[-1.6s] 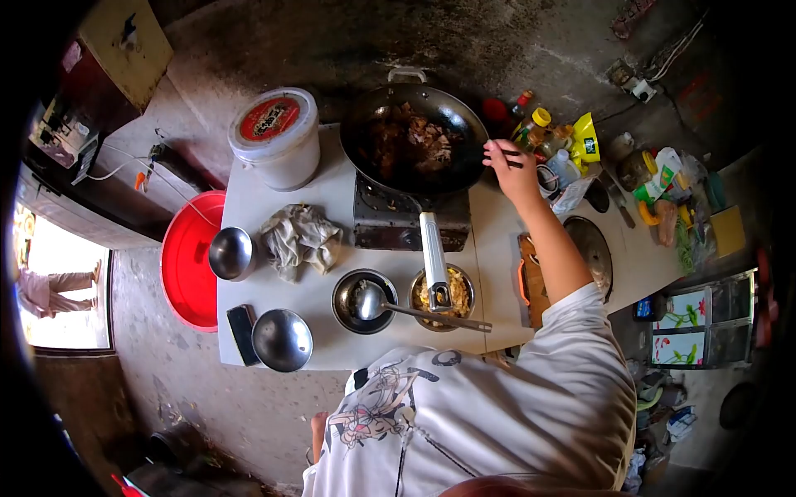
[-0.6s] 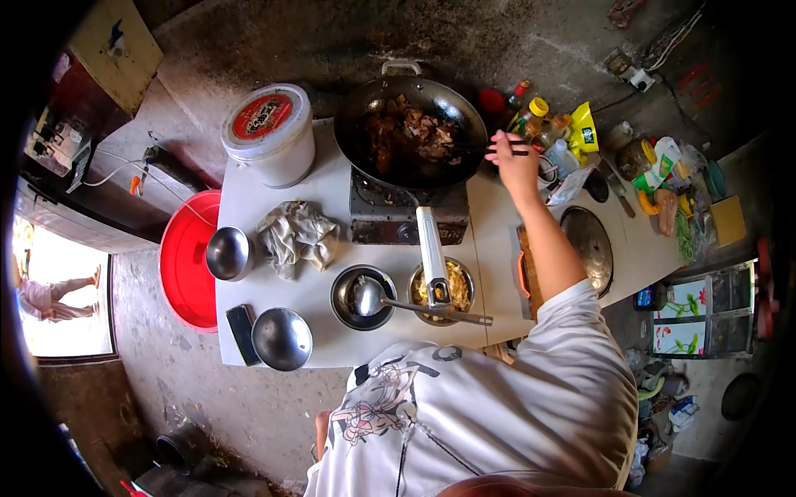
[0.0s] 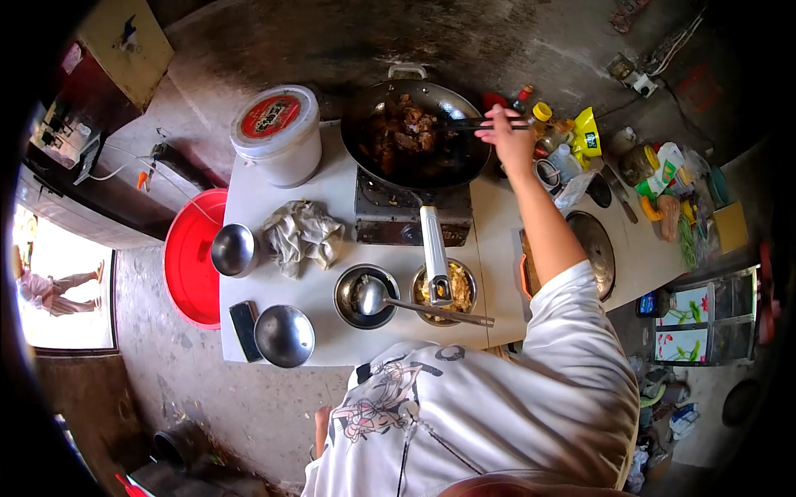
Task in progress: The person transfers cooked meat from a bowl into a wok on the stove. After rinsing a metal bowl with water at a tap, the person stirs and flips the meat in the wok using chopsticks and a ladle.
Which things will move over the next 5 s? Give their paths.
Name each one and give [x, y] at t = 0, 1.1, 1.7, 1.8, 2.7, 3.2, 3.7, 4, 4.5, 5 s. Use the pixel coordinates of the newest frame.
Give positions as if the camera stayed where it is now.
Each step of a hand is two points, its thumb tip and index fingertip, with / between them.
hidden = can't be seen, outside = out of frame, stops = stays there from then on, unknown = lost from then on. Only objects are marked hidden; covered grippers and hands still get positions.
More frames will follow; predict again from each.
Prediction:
pair of long black chopsticks: [473, 124] [467, 119] [462, 102] [443, 104] [473, 132] [537, 187] [533, 283] [452, 298] [368, 330] [277, 339]
left hand: [332, 405]/[331, 408] [337, 408]/[332, 407] [334, 410]/[335, 414] [336, 408]/[333, 410] [326, 407]/[327, 409] [322, 408]/[320, 408] [331, 392]/[329, 390] [339, 403]/[339, 404] [375, 354]/[395, 348] [302, 365]/[301, 365]
right hand: [494, 107]/[484, 118] [473, 105]/[468, 112] [471, 85]/[469, 93] [447, 92]/[448, 98] [494, 117]/[485, 126] [593, 198]/[578, 195] [585, 295]/[575, 296] [508, 299]/[497, 298] [414, 370]/[406, 364] [478, 325]/[472, 310]

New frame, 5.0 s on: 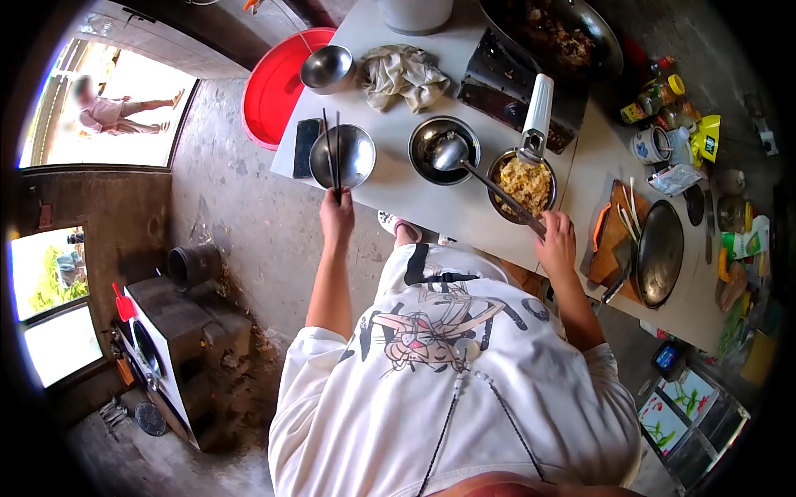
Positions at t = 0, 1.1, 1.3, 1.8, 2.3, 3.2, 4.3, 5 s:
pair of long black chopsticks: [333, 166] [336, 163] [340, 157] [350, 149] [348, 162] stops
long-handled metal ladle: [491, 185] [489, 164] [487, 162] [582, 96] [621, 82] [629, 48] [631, 61] [627, 49]
left hand: [347, 188]/[345, 190] [333, 170]/[305, 164] [319, 161]/[298, 169] [333, 148]/[314, 155] [288, 233]/[293, 240] [339, 251]/[340, 266] [345, 244]/[348, 259] [345, 251]/[344, 265]
right hand: [542, 234]/[545, 213] [545, 220]/[543, 206] [549, 226]/[546, 209] [637, 194]/[640, 171] [686, 118]/[677, 109] [678, 91]/[673, 86] [670, 77]/[669, 72] [667, 58]/[665, 56]

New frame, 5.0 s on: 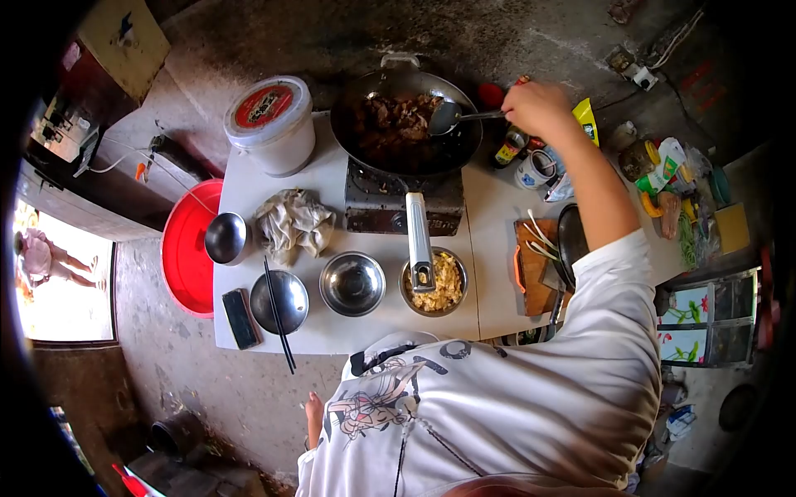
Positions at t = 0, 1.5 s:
long-handled metal ladle: [479, 117] [451, 122]
right hand: [519, 112]/[516, 109] [486, 115]/[495, 113]

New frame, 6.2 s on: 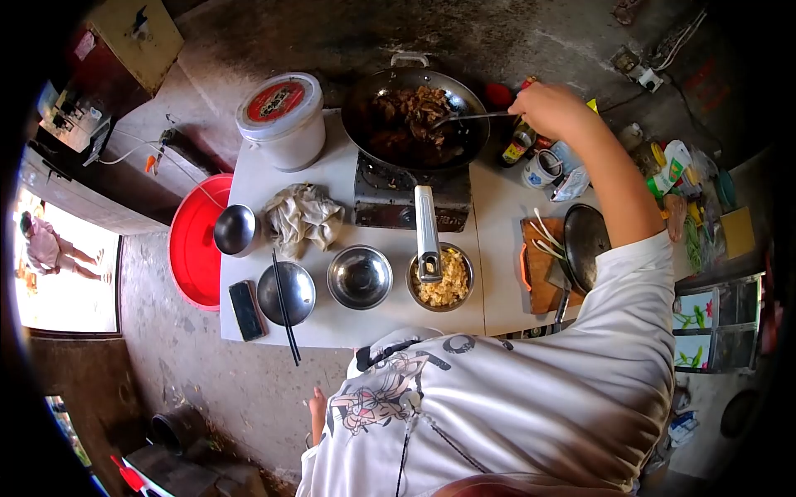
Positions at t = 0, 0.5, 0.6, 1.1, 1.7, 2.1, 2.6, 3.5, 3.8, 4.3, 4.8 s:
long-handled metal ladle: [478, 117] [477, 117] [477, 113] [443, 126] [442, 120] [448, 118] [437, 121] [436, 115] [438, 107] [429, 118] [468, 100]
right hand: [526, 110]/[516, 107] [516, 122]/[510, 123] [519, 119]/[510, 118] [479, 131]/[474, 128] [482, 123]/[476, 119] [489, 119]/[483, 118] [469, 128]/[464, 125] [468, 124]/[464, 122] [476, 112]/[471, 112] [462, 121]/[457, 119] [500, 109]/[495, 103]

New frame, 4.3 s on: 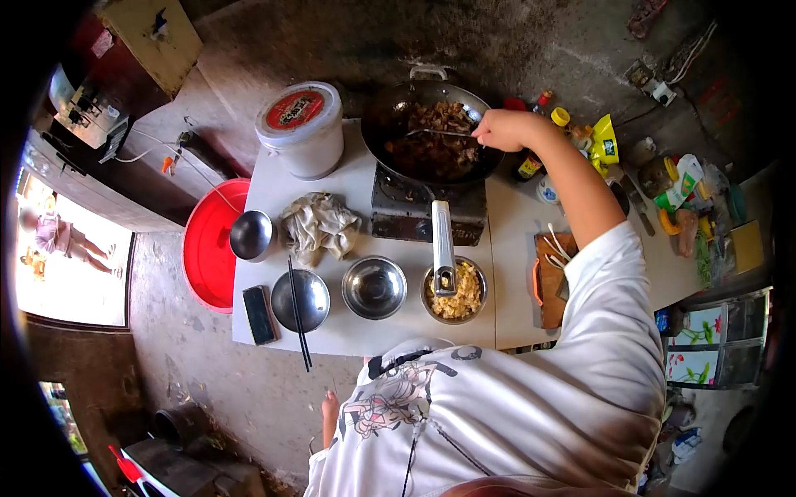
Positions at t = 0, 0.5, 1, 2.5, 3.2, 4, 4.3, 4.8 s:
long-handled metal ladle: [448, 133] [486, 116] [485, 138] [480, 143] [448, 128] [451, 149] [453, 155] [442, 147]
left hand: [330, 389]/[334, 399] [332, 394]/[335, 404] [324, 390]/[330, 401] [266, 307]/[232, 296] [241, 325]/[227, 330] [298, 373]/[309, 384] [295, 374]/[306, 382] [294, 371]/[304, 380]
right hand: [480, 137]/[475, 134] [518, 127]/[513, 120] [522, 150]/[519, 147] [505, 169]/[509, 160] [464, 139]/[467, 131] [495, 163]/[494, 156] [490, 168]/[488, 163] [468, 158]/[467, 156]

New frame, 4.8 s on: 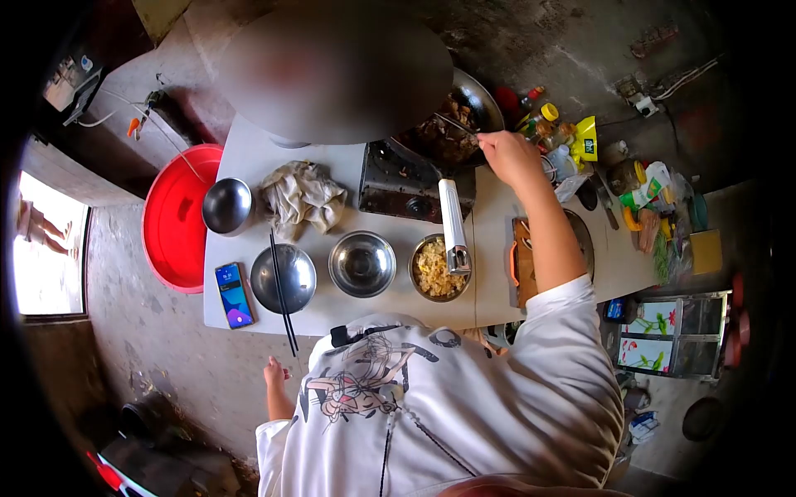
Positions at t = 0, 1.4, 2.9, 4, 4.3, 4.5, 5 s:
long-handled metal ladle: [463, 128] [491, 122] [485, 112] [488, 115] [487, 115] [486, 113] [498, 102]
right hand: [489, 143]/[485, 140] [527, 143]/[522, 141] [524, 126]/[520, 124] [527, 138]/[518, 139] [523, 138]/[516, 142] [518, 134]/[515, 140] [535, 123]/[529, 116]

